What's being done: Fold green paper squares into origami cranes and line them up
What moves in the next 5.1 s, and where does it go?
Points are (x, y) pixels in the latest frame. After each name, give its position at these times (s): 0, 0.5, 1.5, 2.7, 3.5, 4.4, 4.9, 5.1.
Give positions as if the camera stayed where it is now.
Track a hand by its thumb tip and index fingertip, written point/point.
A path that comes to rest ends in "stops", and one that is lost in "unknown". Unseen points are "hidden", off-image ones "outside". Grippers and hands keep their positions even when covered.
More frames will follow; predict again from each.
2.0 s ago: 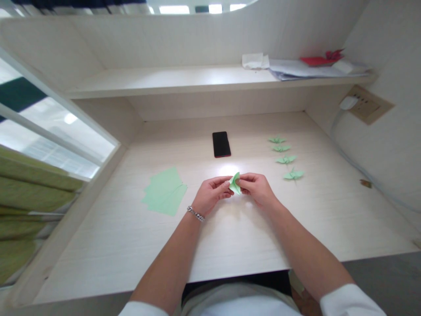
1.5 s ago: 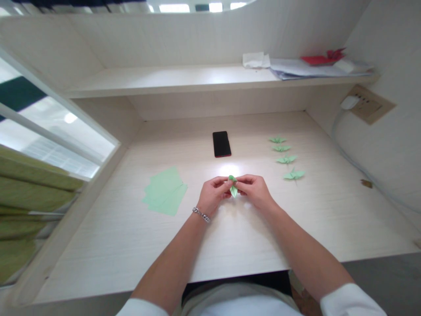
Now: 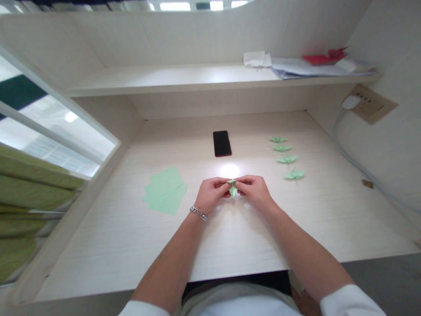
partly folded green origami paper: (233, 188) (233, 188) (235, 191) (233, 195) (231, 198) (232, 192) (234, 185) (235, 185)
right hand: (234, 184)/(233, 183) (234, 184)/(233, 183) (232, 188)/(235, 186) (231, 192)/(234, 192) (229, 194)/(231, 196) (230, 191)/(233, 192) (235, 180)/(234, 181) (235, 181)/(235, 182)

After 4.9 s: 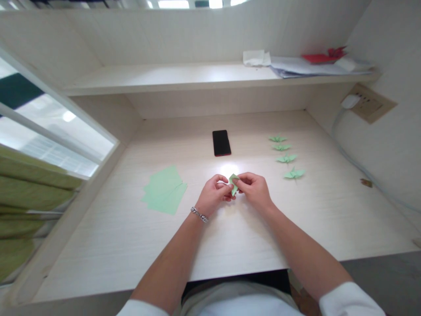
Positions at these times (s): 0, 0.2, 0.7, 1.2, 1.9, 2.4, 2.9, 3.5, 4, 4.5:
left hand: (236, 185)/(228, 184) (236, 187)/(228, 184) (237, 191)/(229, 185) (238, 195)/(230, 187) (232, 184)/(229, 177) (230, 185)/(229, 182) (232, 186)/(230, 181) (235, 186)/(228, 179) (240, 190)/(234, 185) (232, 184)/(227, 175)

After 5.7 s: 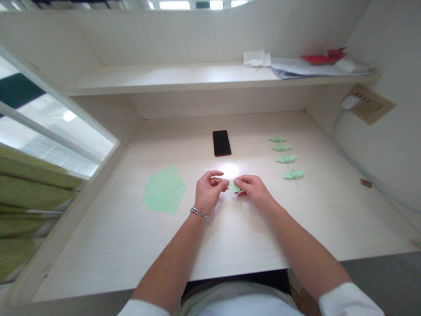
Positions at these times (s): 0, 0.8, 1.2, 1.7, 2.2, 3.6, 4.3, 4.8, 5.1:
partly folded green origami paper: (233, 186) (232, 187) (234, 183) (231, 179) stops
left hand: (231, 182)/(223, 175) (228, 179)/(227, 180) (231, 182)/(228, 176) (231, 183)/(228, 181) stops
right hand: (234, 182)/(233, 186) (233, 182)/(235, 187) (236, 180)/(236, 180) (231, 190)/(233, 183) (233, 183)/(229, 182) (237, 184)/(231, 180) stops

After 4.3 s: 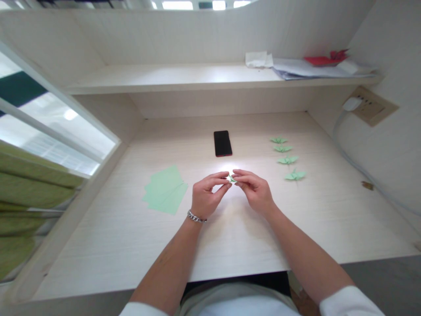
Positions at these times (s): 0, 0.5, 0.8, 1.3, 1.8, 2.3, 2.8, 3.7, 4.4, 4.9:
partly folded green origami paper: (232, 179) (231, 178) (231, 178) (231, 179) (234, 181) (236, 186) (236, 187) (232, 190) (235, 186) (235, 188)
left hand: (230, 187)/(231, 183) (231, 189)/(232, 185) (230, 188)/(231, 184) (229, 185)/(228, 182) (233, 186)/(230, 183) (235, 185)/(233, 183) (235, 184)/(233, 182) (227, 176)/(225, 173) (234, 184)/(234, 182) (234, 185)/(236, 184)
right hand: (239, 184)/(233, 180) (238, 185)/(233, 182) (238, 186)/(233, 181) (237, 186)/(233, 182) (237, 183)/(236, 180) (236, 183)/(236, 179) (234, 183)/(234, 180) (231, 187)/(230, 183) (236, 182)/(237, 180) (236, 182)/(236, 181)

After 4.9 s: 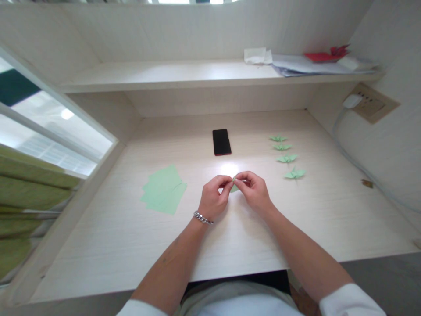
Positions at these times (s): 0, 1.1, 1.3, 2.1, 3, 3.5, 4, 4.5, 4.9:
left hand: (233, 184)/(235, 184) (235, 186)/(236, 185) (236, 186)/(236, 185) (238, 187)/(237, 188) (233, 181)/(231, 183) (234, 183)/(230, 184) (229, 180)/(227, 183) (228, 178)/(226, 181) (238, 186)/(233, 190)
right hand: (235, 181)/(235, 180) (235, 182)/(236, 182) (236, 181)/(235, 181) (240, 179)/(239, 182) (231, 183)/(233, 186) (231, 184)/(234, 190) (227, 191)/(232, 197) (228, 187)/(232, 192) (234, 181)/(234, 183)

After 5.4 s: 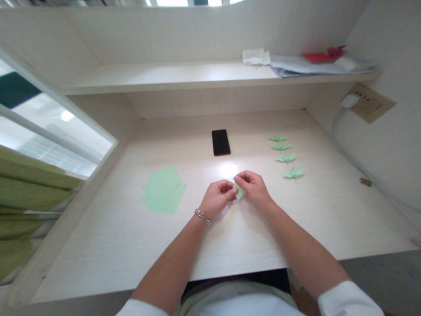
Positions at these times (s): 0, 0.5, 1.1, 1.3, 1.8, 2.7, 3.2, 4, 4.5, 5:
partly folded green origami paper: (239, 190) (231, 179) (230, 176) (230, 175) (230, 176) (231, 178) (230, 182) (231, 181) (232, 187) (230, 184)
left hand: (241, 190)/(236, 193) (234, 183)/(230, 181) (231, 181)/(226, 175) (233, 183)/(227, 175) (233, 184)/(225, 175) (231, 185)/(230, 181) (233, 184)/(224, 180) (233, 184)/(224, 178) (230, 186)/(228, 173) (229, 180)/(222, 175)
right hand: (235, 178)/(235, 181) (233, 182)/(233, 182) (234, 180)/(234, 175) (234, 181)/(235, 174) (234, 182)/(234, 174) (237, 179)/(234, 180) (232, 183)/(238, 179) (231, 182)/(237, 175) (237, 191)/(231, 182) (232, 181)/(234, 179)

